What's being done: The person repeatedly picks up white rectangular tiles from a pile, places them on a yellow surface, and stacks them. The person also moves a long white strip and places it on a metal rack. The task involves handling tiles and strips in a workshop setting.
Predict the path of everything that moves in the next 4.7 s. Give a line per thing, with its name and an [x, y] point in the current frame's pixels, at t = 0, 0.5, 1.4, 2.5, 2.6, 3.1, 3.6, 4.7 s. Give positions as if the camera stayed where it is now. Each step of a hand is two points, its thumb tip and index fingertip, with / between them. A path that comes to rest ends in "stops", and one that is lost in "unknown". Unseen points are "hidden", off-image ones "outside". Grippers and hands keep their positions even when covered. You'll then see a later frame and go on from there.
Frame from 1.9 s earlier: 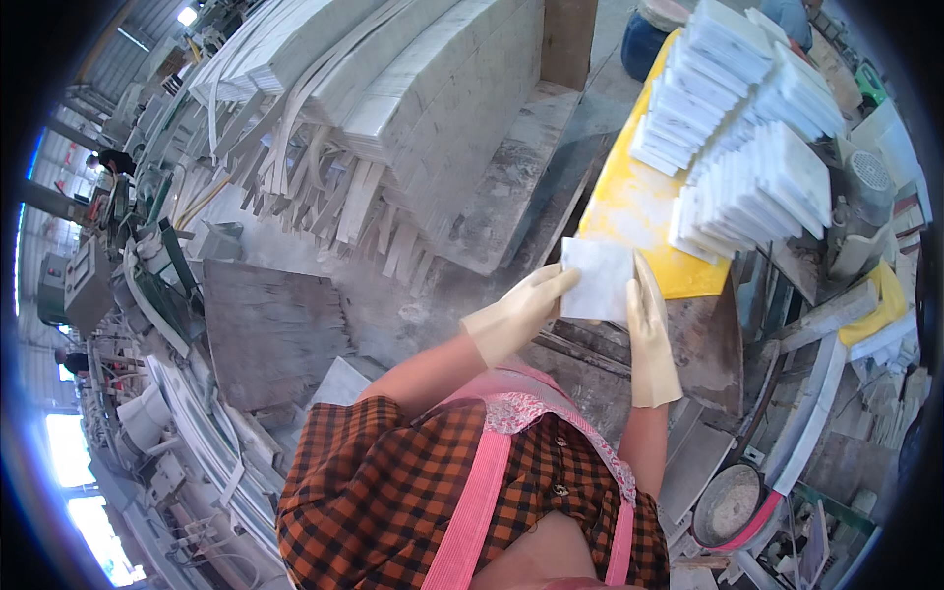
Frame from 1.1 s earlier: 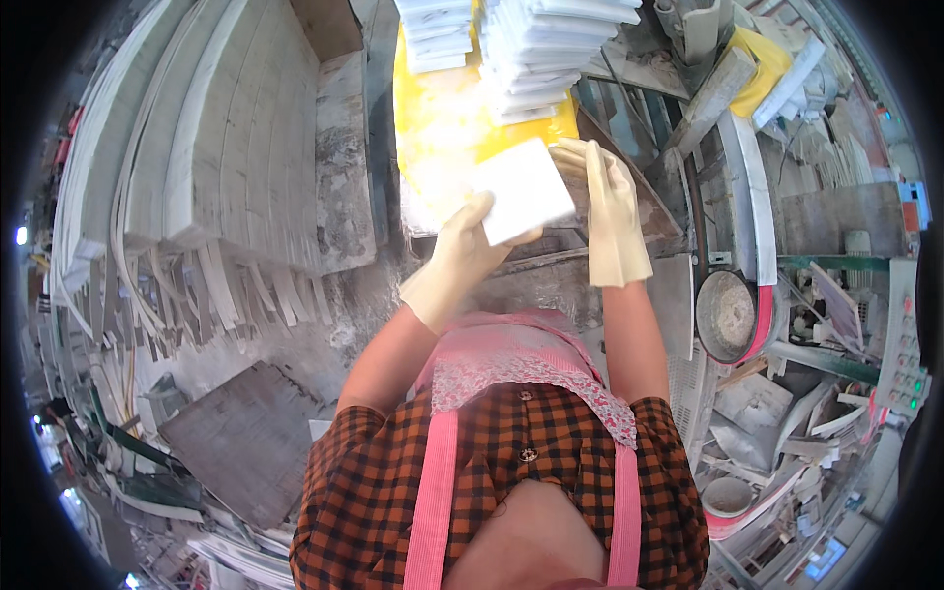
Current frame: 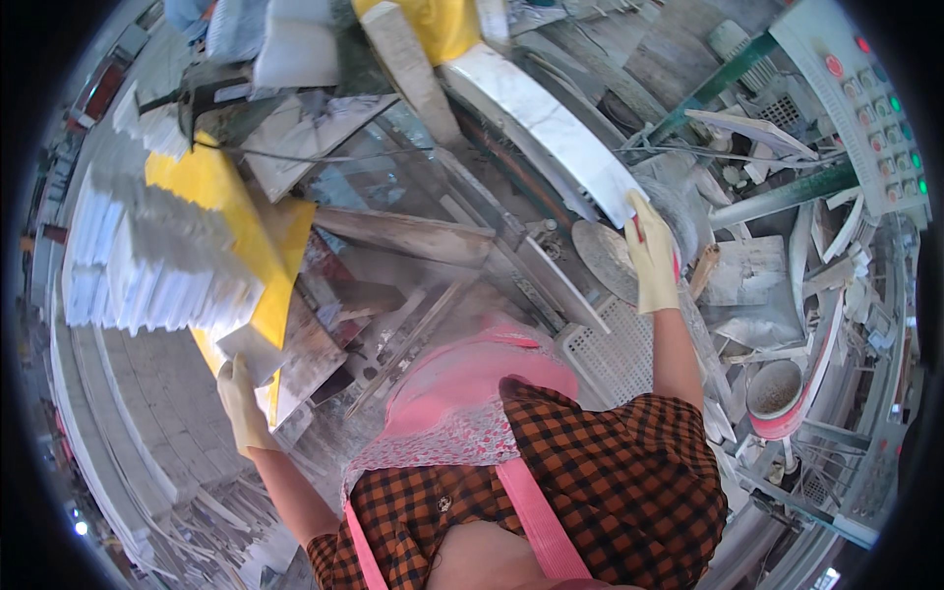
small stack of white marble tiles: [251, 354] [253, 348] [265, 340] [264, 355] [264, 357] [265, 365] [268, 353] [265, 357]
white marble tile: [617, 199] [612, 192] [553, 136] hidden hidden hidden hidden hidden
white marble tile: hidden hidden hidden [558, 131] [566, 142] [554, 118] [535, 101] [286, 355]
left hand: [238, 352]/[250, 356] [240, 338]/[242, 346] [257, 331]/[256, 334] [262, 349]/[254, 351] [261, 351]/[254, 353] [259, 360]/[250, 358] [268, 355]/[255, 364] [265, 337]/[253, 362]
right hand: [613, 222]/[624, 193] [609, 220]/[613, 176] [545, 158]/[555, 143] [545, 159]/[536, 139] [574, 164]/[566, 126] [556, 142]/[551, 110] [534, 108]/[526, 87] [279, 370]/[262, 334]

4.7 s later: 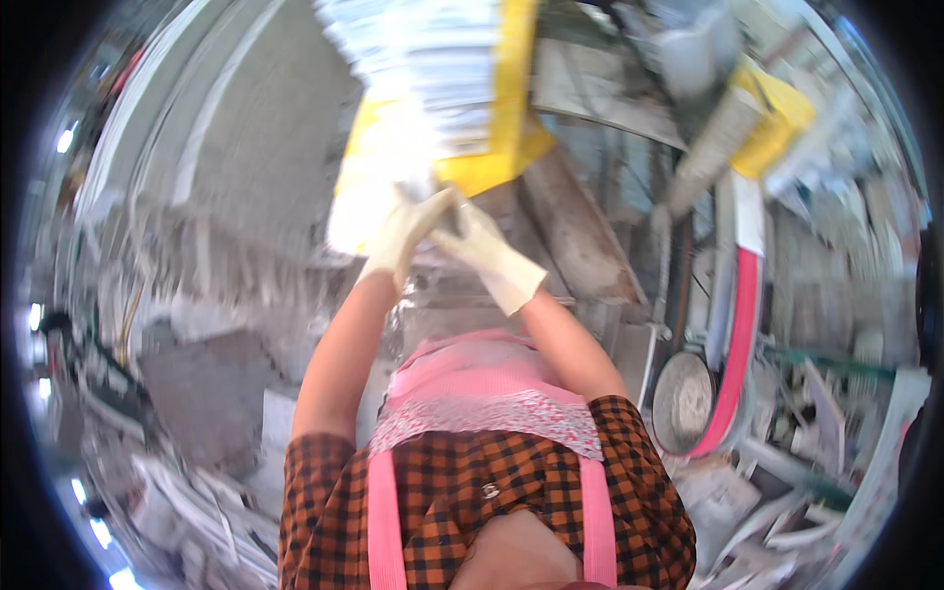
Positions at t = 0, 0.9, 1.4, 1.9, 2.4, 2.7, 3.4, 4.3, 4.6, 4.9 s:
small stack of white marble tiles: [422, 199] [385, 215] [390, 209] [399, 211] [396, 206] [403, 207] [430, 200] [438, 199] stops
white marble tiles: hidden [730, 210] [736, 276] [736, 306] [739, 293] [736, 283] [486, 195] hidden hidden hidden
left hand: [447, 187]/[395, 188] [387, 200]/[354, 190] [394, 191]/[361, 182] [408, 183]/[381, 175] [405, 183]/[379, 175] [413, 190]/[385, 175] [448, 181]/[398, 178] [454, 191]/[422, 189] [444, 185]/[409, 189] [448, 207]/[407, 188]
right hand: [430, 223]/[438, 180] [713, 185]/[734, 177] [716, 272]/[739, 258] [713, 359]/[741, 320] [731, 323]/[749, 289] [740, 296]/[745, 266] [488, 194]/[492, 185] [442, 236]/[450, 205] [437, 244]/[454, 198] [472, 157]/[459, 149]

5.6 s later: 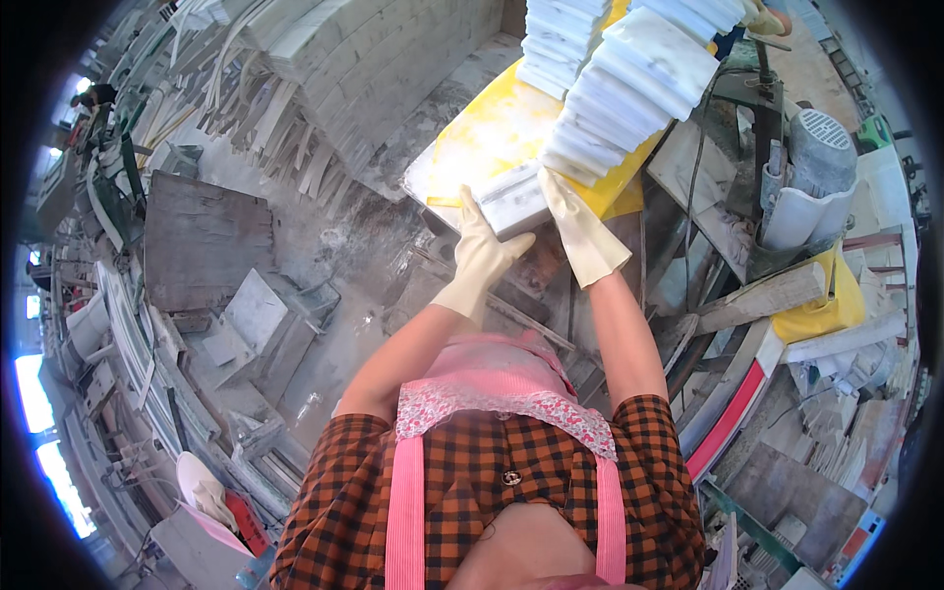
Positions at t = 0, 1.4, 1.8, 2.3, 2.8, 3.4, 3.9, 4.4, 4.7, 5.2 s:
small stack of white marble tiles: [513, 202] [547, 199] [477, 164] [241, 199] [210, 119] outside outside stops
left hand: [528, 240]/[458, 189] [527, 227]/[525, 200] [478, 188]/[443, 162] [250, 208]/[228, 197] [204, 131]/[186, 108] outside outside outside stops
right hand: [548, 178]/[535, 162] [581, 190]/[584, 169] [567, 213]/[571, 198] [500, 164]/[514, 154] [433, 67]/[445, 59] outside stops

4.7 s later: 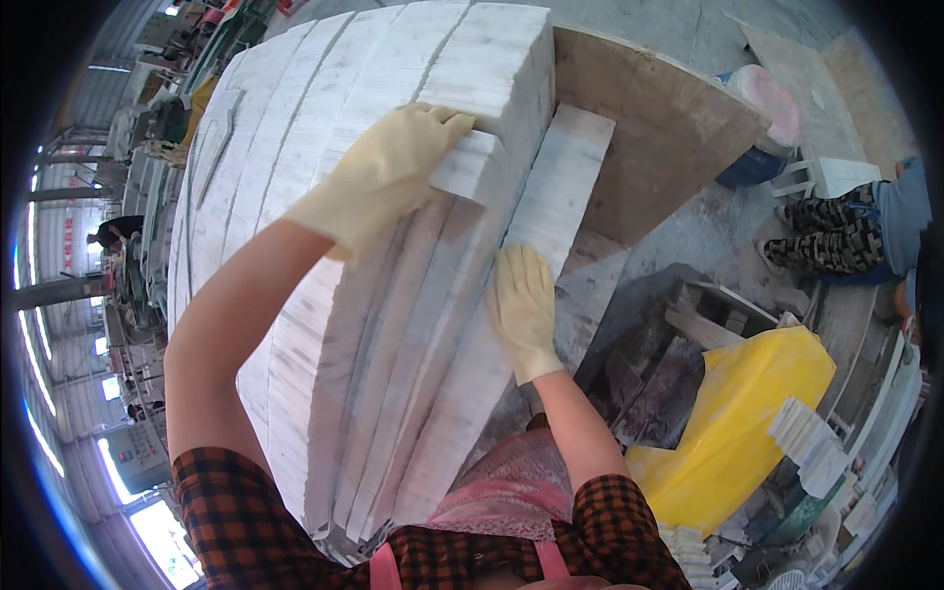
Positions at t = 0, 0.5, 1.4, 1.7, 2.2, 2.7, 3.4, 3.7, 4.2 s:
small stack of white marble tiles: [469, 165] [468, 153] [478, 140] [483, 141] [454, 155] stops
left hand: [426, 168]/[463, 110] [444, 183]/[460, 93] [319, 282]/[307, 238] [318, 283]/[305, 239] [317, 278]/[303, 237] [313, 274]/[300, 237] [280, 394]/[269, 374] [238, 424]/[224, 411] [282, 434]/[266, 413]
right hand: [492, 288]/[505, 254] [497, 289]/[506, 255] [529, 141]/[521, 135] [537, 128]/[538, 122] [438, 137]/[442, 89] [527, 278]/[540, 240] [433, 267]/[433, 232] [531, 414]/[530, 397] [590, 458]/[595, 448]

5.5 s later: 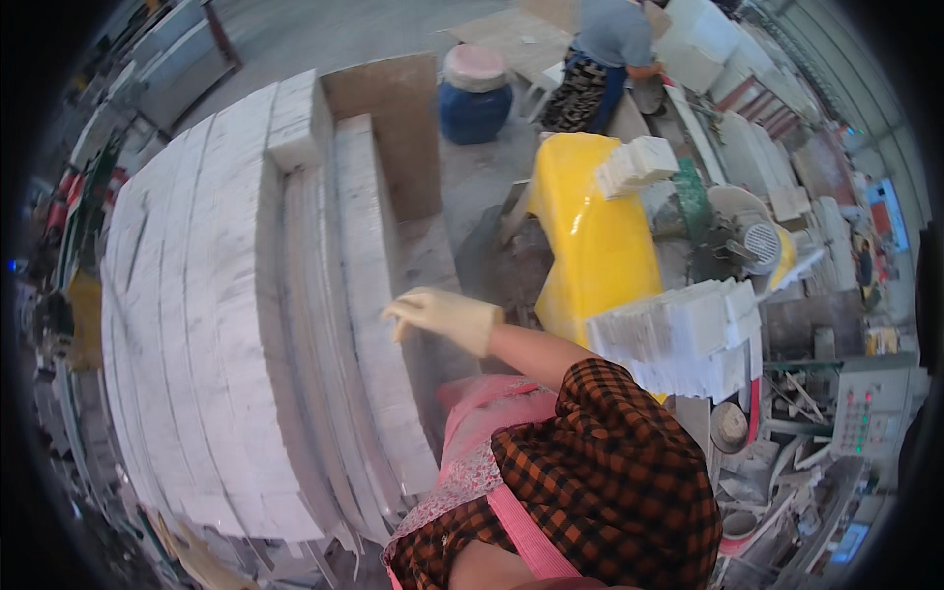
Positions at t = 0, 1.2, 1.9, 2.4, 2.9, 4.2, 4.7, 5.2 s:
long white strip: hidden [274, 277] [363, 279] [358, 274] [355, 318] [416, 395] [449, 388] [449, 388]
left hand: [176, 517]/[169, 530] [390, 520]/[366, 526] [419, 488]/[396, 493] [426, 489]/[403, 494] [423, 476]/[390, 475] [415, 439]/[400, 438] [400, 425]/[384, 428] [490, 451]/[484, 434]
right hand: [405, 325]/[396, 322] [246, 156]/[239, 134] [351, 239]/[348, 247] [356, 250]/[352, 263] [366, 297]/[354, 266] [415, 387]/[415, 367] [556, 470]/[552, 465] [657, 484]/[656, 480]

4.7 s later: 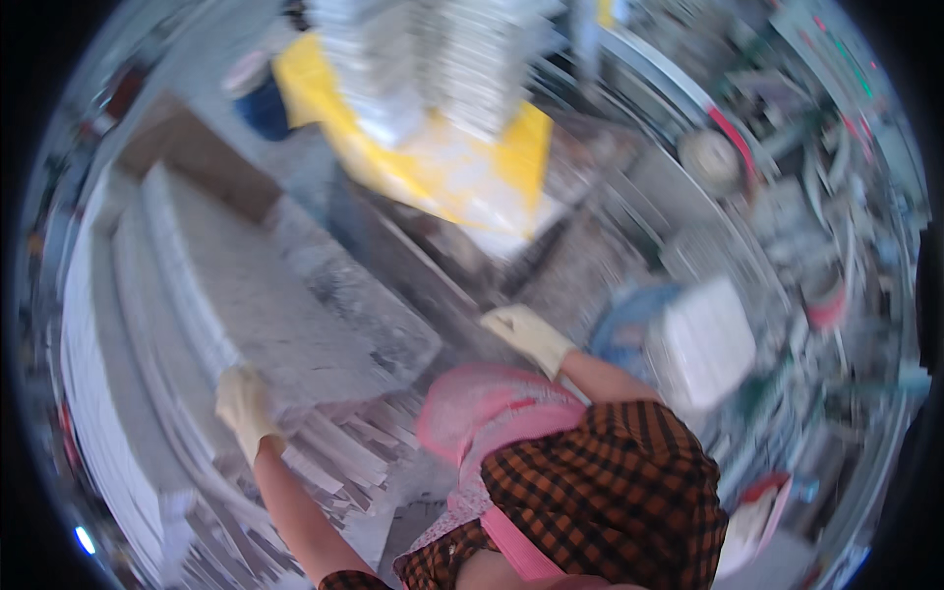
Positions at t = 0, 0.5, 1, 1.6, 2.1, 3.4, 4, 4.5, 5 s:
white marble tiles: hidden [697, 94] [697, 94] [688, 84] hidden [482, 191] [495, 202] [477, 218] [485, 167]
white marble tile: hidden hidden hidden hidden hidden hidden [655, 70] [635, 49] hidden
left hand: [244, 365]/[244, 381] [270, 315]/[261, 300] [625, 152]/[622, 141] [655, 121]/[649, 114] [643, 141]/[632, 138] [498, 186]/[474, 192] [498, 179]/[470, 188] [477, 201]/[478, 206] [496, 163]/[484, 170]
right hand: [489, 327]/[488, 325] [668, 270]/[666, 269] [713, 128]/[708, 99] [694, 100]/[685, 82] [672, 78]/[669, 68] [611, 131]/[592, 116] [660, 84]/[652, 62] [646, 64]/[636, 50] [625, 42]/[620, 46]

